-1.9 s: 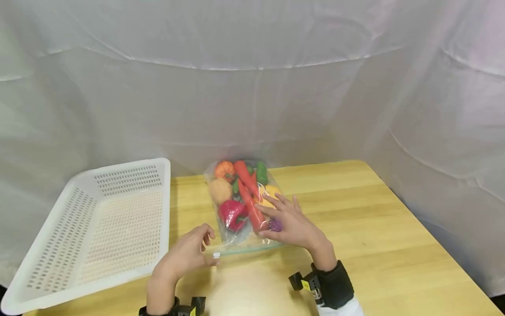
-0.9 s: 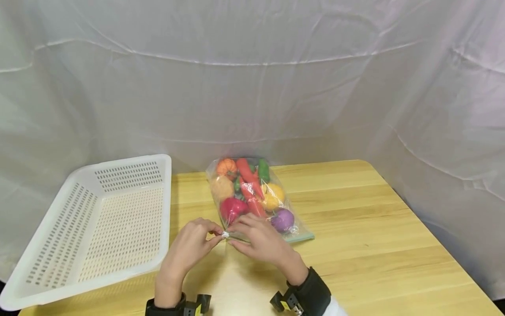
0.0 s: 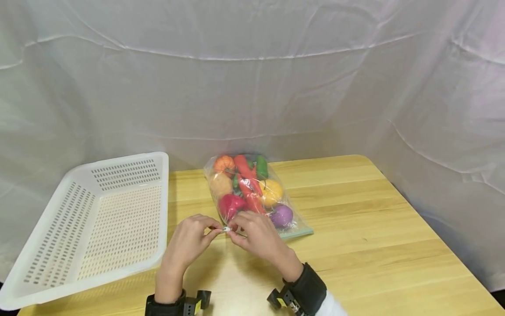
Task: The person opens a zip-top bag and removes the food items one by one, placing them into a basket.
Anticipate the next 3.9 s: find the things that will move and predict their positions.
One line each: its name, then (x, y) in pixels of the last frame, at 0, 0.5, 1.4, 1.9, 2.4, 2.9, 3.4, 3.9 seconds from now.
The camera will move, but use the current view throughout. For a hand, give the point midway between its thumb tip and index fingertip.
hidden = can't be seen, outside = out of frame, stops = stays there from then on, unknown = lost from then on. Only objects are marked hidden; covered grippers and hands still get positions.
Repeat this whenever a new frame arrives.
clear zip-top bag: (249, 197) (249, 196) (245, 189) stops
left hand: (217, 232) (214, 229) (201, 226) (196, 226) (194, 226) (191, 226) (189, 226) (186, 226)
right hand: (227, 232) (233, 230) (249, 221) (254, 218) (264, 217) (271, 214) (283, 211) (293, 209)

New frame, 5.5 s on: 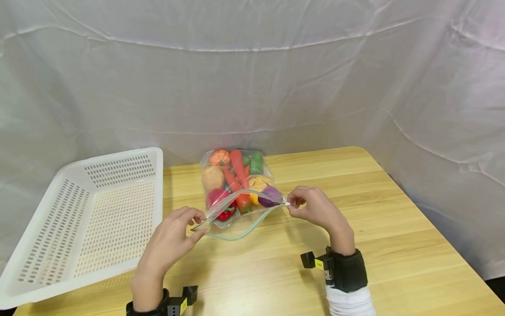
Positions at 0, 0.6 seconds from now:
left hand: (203, 227) (231, 222)

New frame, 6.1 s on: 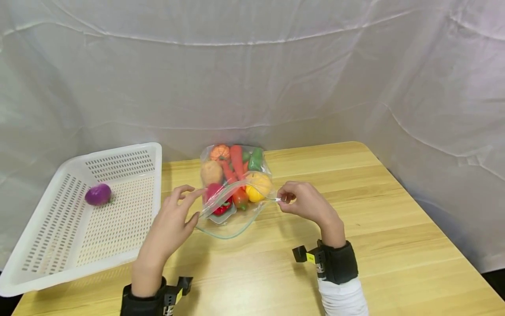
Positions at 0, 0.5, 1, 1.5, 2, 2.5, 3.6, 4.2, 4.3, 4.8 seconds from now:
long orange-red chili pepper: (235, 186) (235, 186) (235, 186) (235, 185) (234, 182) (232, 187) (220, 210) (193, 214) (182, 214) (129, 211)
left hand: (198, 203) (245, 208) (248, 202) (247, 206) (244, 202) (237, 206) (221, 223) (192, 231) (182, 229) (132, 222)

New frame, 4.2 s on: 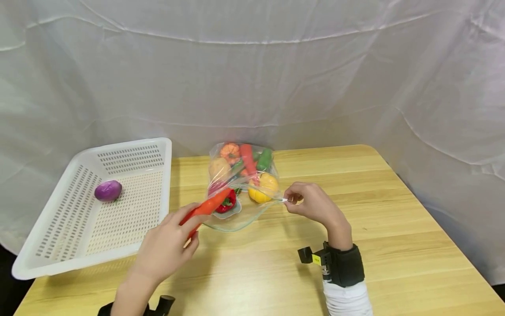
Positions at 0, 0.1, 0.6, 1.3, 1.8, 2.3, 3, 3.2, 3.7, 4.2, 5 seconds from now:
long orange-red chili pepper: (204, 210) (194, 209) (141, 204) (150, 212) (119, 213) stops
left hand: (199, 226) (190, 224) (141, 215) (141, 213) (171, 209) (218, 208) (250, 197) (253, 201) (260, 193) (271, 189) (272, 194)

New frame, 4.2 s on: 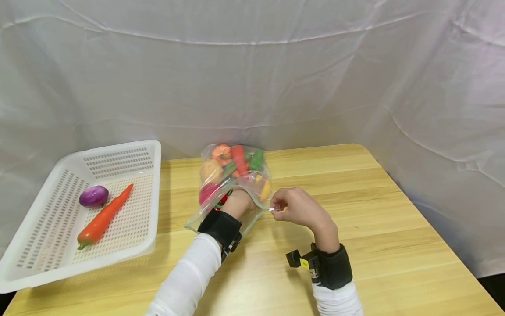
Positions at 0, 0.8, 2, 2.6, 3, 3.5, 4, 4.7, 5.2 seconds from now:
yellow pumpkin: (260, 188) (260, 191) (246, 212) (241, 219) (236, 225) (233, 231) (229, 234) (180, 220) (148, 217)
left hand: (263, 190) (264, 195) (244, 219) (244, 223) (240, 230) (237, 236) (233, 239) (189, 224) (157, 218)

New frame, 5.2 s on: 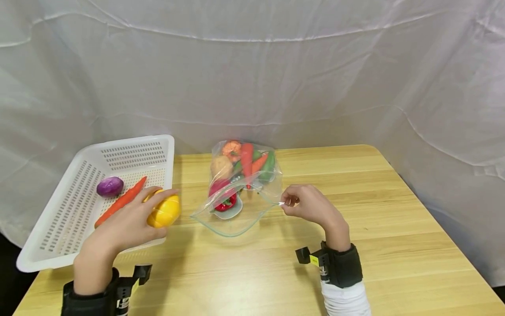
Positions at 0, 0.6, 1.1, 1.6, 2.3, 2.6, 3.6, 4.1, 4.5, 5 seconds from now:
yellow pumpkin: (162, 209) (153, 206) (148, 206) (127, 222) stops
left hand: (169, 211) (159, 206) (157, 205) (177, 204) (210, 203) (224, 205) (244, 210) (245, 207) (245, 206) (243, 198)

